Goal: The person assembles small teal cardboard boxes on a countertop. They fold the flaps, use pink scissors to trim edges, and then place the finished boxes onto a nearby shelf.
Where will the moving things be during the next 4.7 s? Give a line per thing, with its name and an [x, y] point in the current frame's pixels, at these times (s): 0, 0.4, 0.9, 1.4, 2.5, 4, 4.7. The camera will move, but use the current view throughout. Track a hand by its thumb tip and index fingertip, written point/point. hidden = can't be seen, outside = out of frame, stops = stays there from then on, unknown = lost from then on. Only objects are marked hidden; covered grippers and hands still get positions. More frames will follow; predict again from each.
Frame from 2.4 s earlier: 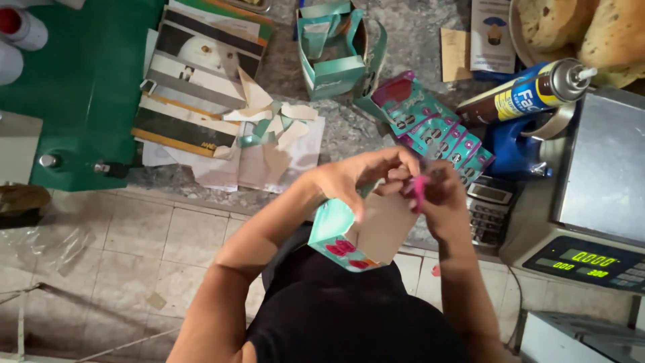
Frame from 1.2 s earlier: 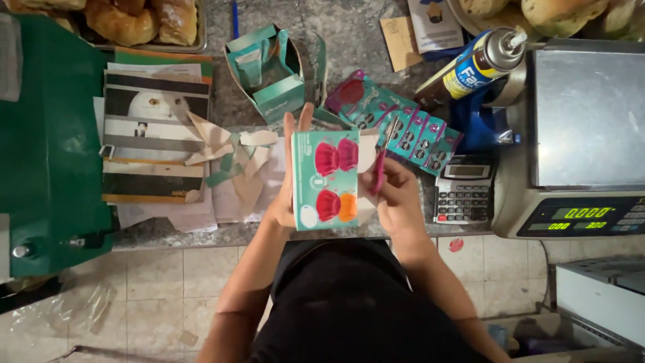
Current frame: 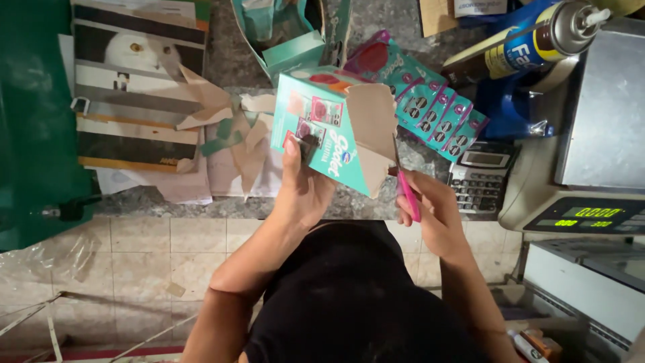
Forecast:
teal gelatin box with jelly pictures: [333, 131] [333, 127] [335, 127] [341, 124] [348, 125] [353, 149] [356, 155]
left hand: [282, 134]/[326, 116] [284, 132]/[324, 110] [295, 134]/[329, 119] [312, 130]/[337, 123] [325, 136]/[339, 127] [331, 162]/[346, 139] [331, 164]/[354, 140]
right hand: [400, 198]/[388, 189] [398, 199]/[393, 196] [396, 201]/[389, 181] [397, 196]/[389, 186] [394, 191]/[390, 174] [396, 190]/[386, 181] [398, 190]/[391, 180]

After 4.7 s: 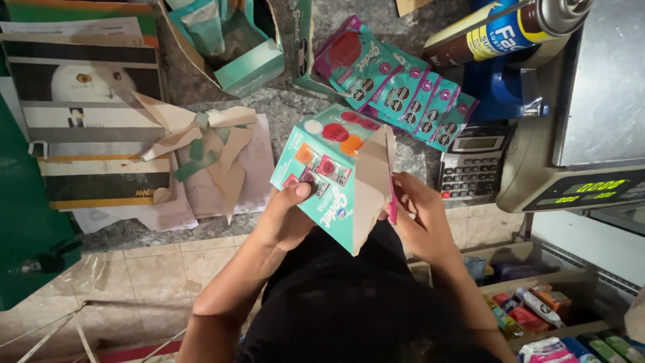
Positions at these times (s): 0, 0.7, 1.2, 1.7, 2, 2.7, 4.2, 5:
teal gelatin box with jelly pictures: [333, 176] [334, 177] [347, 171] [285, 175] [295, 179] [300, 255] stops
pink scissors: [392, 194] [391, 194] [396, 185] [389, 209] [405, 208] [368, 178] stops
torn teal cardboard lid: [303, 50] [303, 50] [303, 50] [303, 50] [303, 50] [303, 50] [303, 50] [177, 3]
left hand: [308, 186]/[332, 153] [303, 193]/[330, 160] [298, 183]/[334, 161] [227, 159]/[306, 144] [247, 156]/[325, 168] [270, 229]/[260, 200] [301, 199]/[291, 160] [241, 238]/[186, 216]
right hand: [384, 200]/[377, 189] [380, 197]/[379, 192] [389, 186]/[386, 193] [389, 213]/[377, 212] [408, 223]/[411, 213] [380, 186]/[380, 176] [171, 145]/[184, 150] [210, 70]/outside

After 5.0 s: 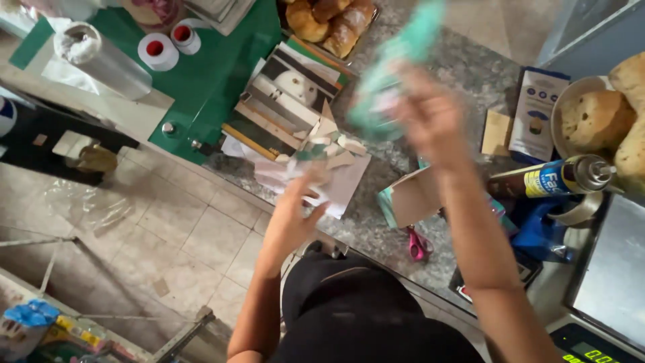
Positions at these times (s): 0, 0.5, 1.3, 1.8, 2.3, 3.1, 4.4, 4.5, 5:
teal gelatin box with jelly pictures: [411, 198] [411, 198] [418, 179] [411, 174] [418, 168] [425, 169] [416, 170] [420, 171] [432, 167]
torn teal cardboard lid: [398, 73] [302, 110] stops
teal and purple gelatin packet: [442, 158] [442, 158] [443, 141] [446, 169] [420, 162] [408, 173] hidden hidden hidden
teal and purple gelatin packet: [465, 186] [465, 186] hidden hidden hidden [465, 162] [423, 161] [422, 165] hidden
left hand: [327, 207]/[311, 170] [290, 161]/[266, 141] [391, 211]/[386, 145] [383, 199]/[395, 149] [386, 207]/[403, 147] [402, 192]/[401, 200] [420, 139]/[420, 146] [418, 132]/[432, 142] [411, 161]/[422, 149]
right hand: [406, 97]/[411, 64] [370, 175]/[373, 132] [438, 154]/[463, 141] [443, 168]/[457, 155] [427, 149]/[429, 146] [462, 180]/[490, 151] [431, 148]/[433, 151] [426, 142]/[430, 146] [462, 155]/[466, 150]

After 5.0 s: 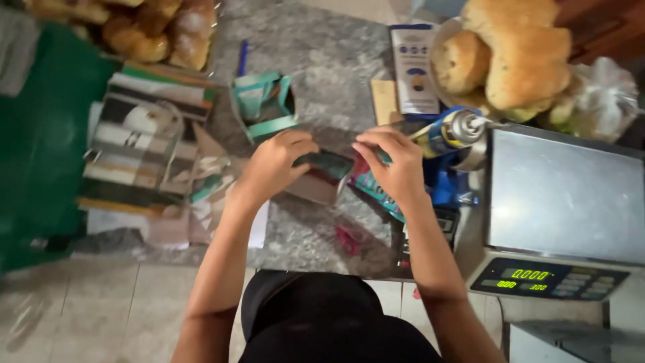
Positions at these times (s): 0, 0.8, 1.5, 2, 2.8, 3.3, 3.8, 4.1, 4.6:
teal and purple gelatin packet: [371, 166] [390, 164] [321, 162] hidden hidden hidden hidden hidden hidden
teal and purple gelatin packet: hidden hidden [396, 175] [395, 175] [379, 189] [319, 168] hidden hidden hidden
teal and purple gelatin packet: hidden hidden [400, 177] [400, 177] [400, 177] [400, 177] [396, 182] [391, 169] [305, 192]
left hand: [310, 165]/[316, 150] [315, 162]/[318, 158] [314, 162]/[322, 155] [315, 169]/[313, 164] [316, 172]/[312, 164] [312, 187]/[311, 169] [312, 180]/[302, 174] [315, 183]/[309, 171] [306, 229]/[292, 146]
right hand: [354, 147]/[355, 141] [394, 180]/[397, 186] [333, 168]/[330, 168] [398, 174]/[415, 174] [391, 193]/[393, 200] [325, 178]/[330, 166] [387, 210]/[419, 180] [400, 191]/[417, 174] [332, 193]/[332, 197]

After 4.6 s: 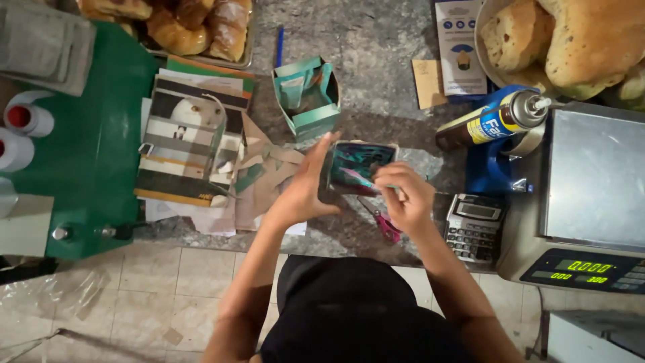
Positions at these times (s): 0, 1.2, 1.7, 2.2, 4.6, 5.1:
teal gelatin box with jelly pictures: [360, 168] [272, 306] outside outside outside outside
left hand: [347, 216]/[332, 131] [293, 309]/[245, 283] outside outside outside outside
right hand: [375, 179]/[375, 183] [294, 277]/[303, 272] outside outside unknown

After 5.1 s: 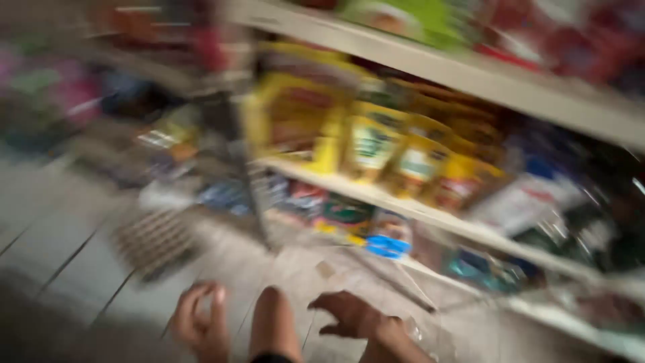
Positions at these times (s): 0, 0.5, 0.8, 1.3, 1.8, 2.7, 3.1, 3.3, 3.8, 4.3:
left hand: [216, 291]/[213, 289] outside outside outside outside outside outside outside outside outside
right hand: [318, 333]/[310, 307] [223, 345]/[218, 335] outside outside outside outside outside outside outside outside

